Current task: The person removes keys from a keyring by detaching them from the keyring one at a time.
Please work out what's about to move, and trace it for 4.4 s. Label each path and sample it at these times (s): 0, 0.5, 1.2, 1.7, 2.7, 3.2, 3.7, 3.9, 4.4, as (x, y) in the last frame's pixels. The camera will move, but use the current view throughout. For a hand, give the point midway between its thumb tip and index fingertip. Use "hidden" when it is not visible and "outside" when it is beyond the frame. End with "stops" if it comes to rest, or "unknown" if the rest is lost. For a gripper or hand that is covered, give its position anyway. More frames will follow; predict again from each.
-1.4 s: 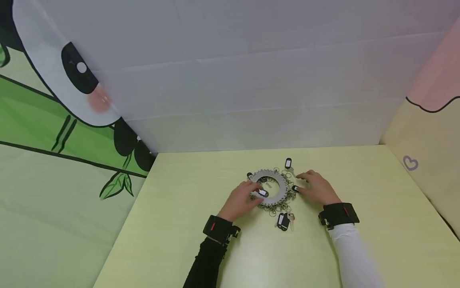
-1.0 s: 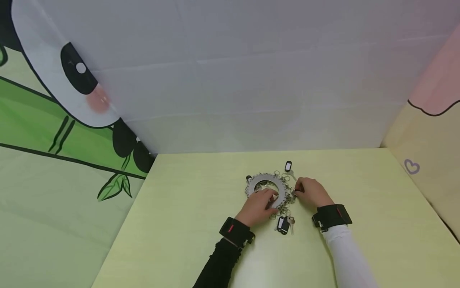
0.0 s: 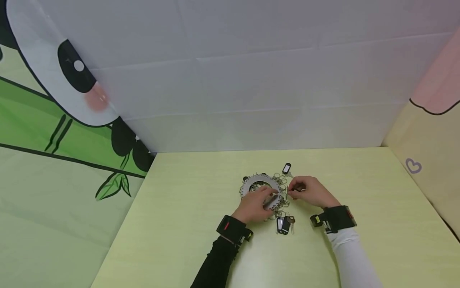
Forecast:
gray metal key organizer ring with keys: (262, 192) (262, 193) (260, 194) (251, 192) (246, 188) stops
key with black tag: (297, 189) (294, 183) (291, 193) (279, 194) (280, 191) (274, 187) (270, 187) stops
key with black tag: (287, 170) (285, 171) (282, 180) hidden hidden hidden hidden hidden hidden
left hand: (269, 200) (280, 190) (280, 193) (267, 190) (263, 185) (262, 183) (258, 180) stops
right hand: (281, 192) (276, 185) (277, 185) (273, 184) (270, 183) (266, 179) (261, 179) (260, 180) (263, 177)

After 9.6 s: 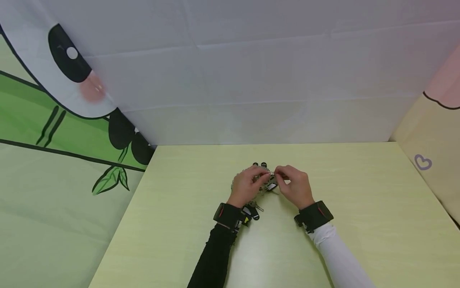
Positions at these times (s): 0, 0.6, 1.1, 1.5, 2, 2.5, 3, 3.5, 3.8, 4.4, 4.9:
key with black tag: (274, 179) (273, 184) (271, 188) (271, 187) (270, 189) (272, 185) (272, 187) (270, 192) (270, 191) (271, 192) (276, 192)
key with black tag: (272, 186) (273, 192) (270, 196) (271, 195) (271, 195) (274, 192) (274, 192) (272, 197) (272, 198) (272, 197) (275, 193)
right hand: (268, 173) (267, 176) (265, 179) (264, 179) (262, 179) (263, 178) (263, 180) (261, 185) (261, 184) (262, 185) (266, 182)

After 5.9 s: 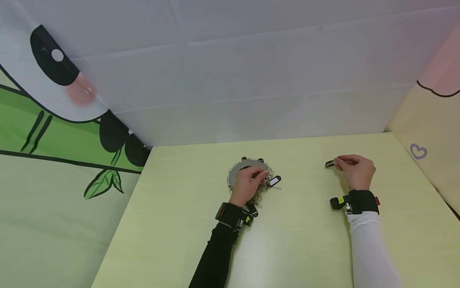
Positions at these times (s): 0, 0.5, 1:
gray metal key organizer ring with keys: (249, 177) (252, 167) (251, 171)
key with black tag: (331, 164) (331, 150) (330, 156)
key with black tag: (275, 182) (278, 170) (278, 175)
left hand: (261, 174) (263, 164) (262, 170)
right hand: (329, 158) (332, 152) (322, 150)

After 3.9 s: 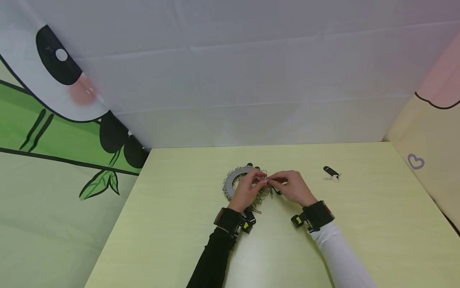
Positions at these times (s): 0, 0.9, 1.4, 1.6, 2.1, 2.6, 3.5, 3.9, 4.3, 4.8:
gray metal key organizer ring with keys: (244, 184) (238, 190) (239, 192) (239, 192) (239, 193) (242, 186) (246, 179) stops
key with black tag: (275, 189) (272, 190) (270, 193) (273, 196) (275, 200) (271, 188) (272, 179) stops
left hand: (261, 179) (259, 187) (259, 190) (260, 192) (261, 193) (263, 183) (265, 176) stops
right hand: (261, 180) (261, 181) (260, 188) (261, 191) (262, 193) (264, 181) (266, 173) stops

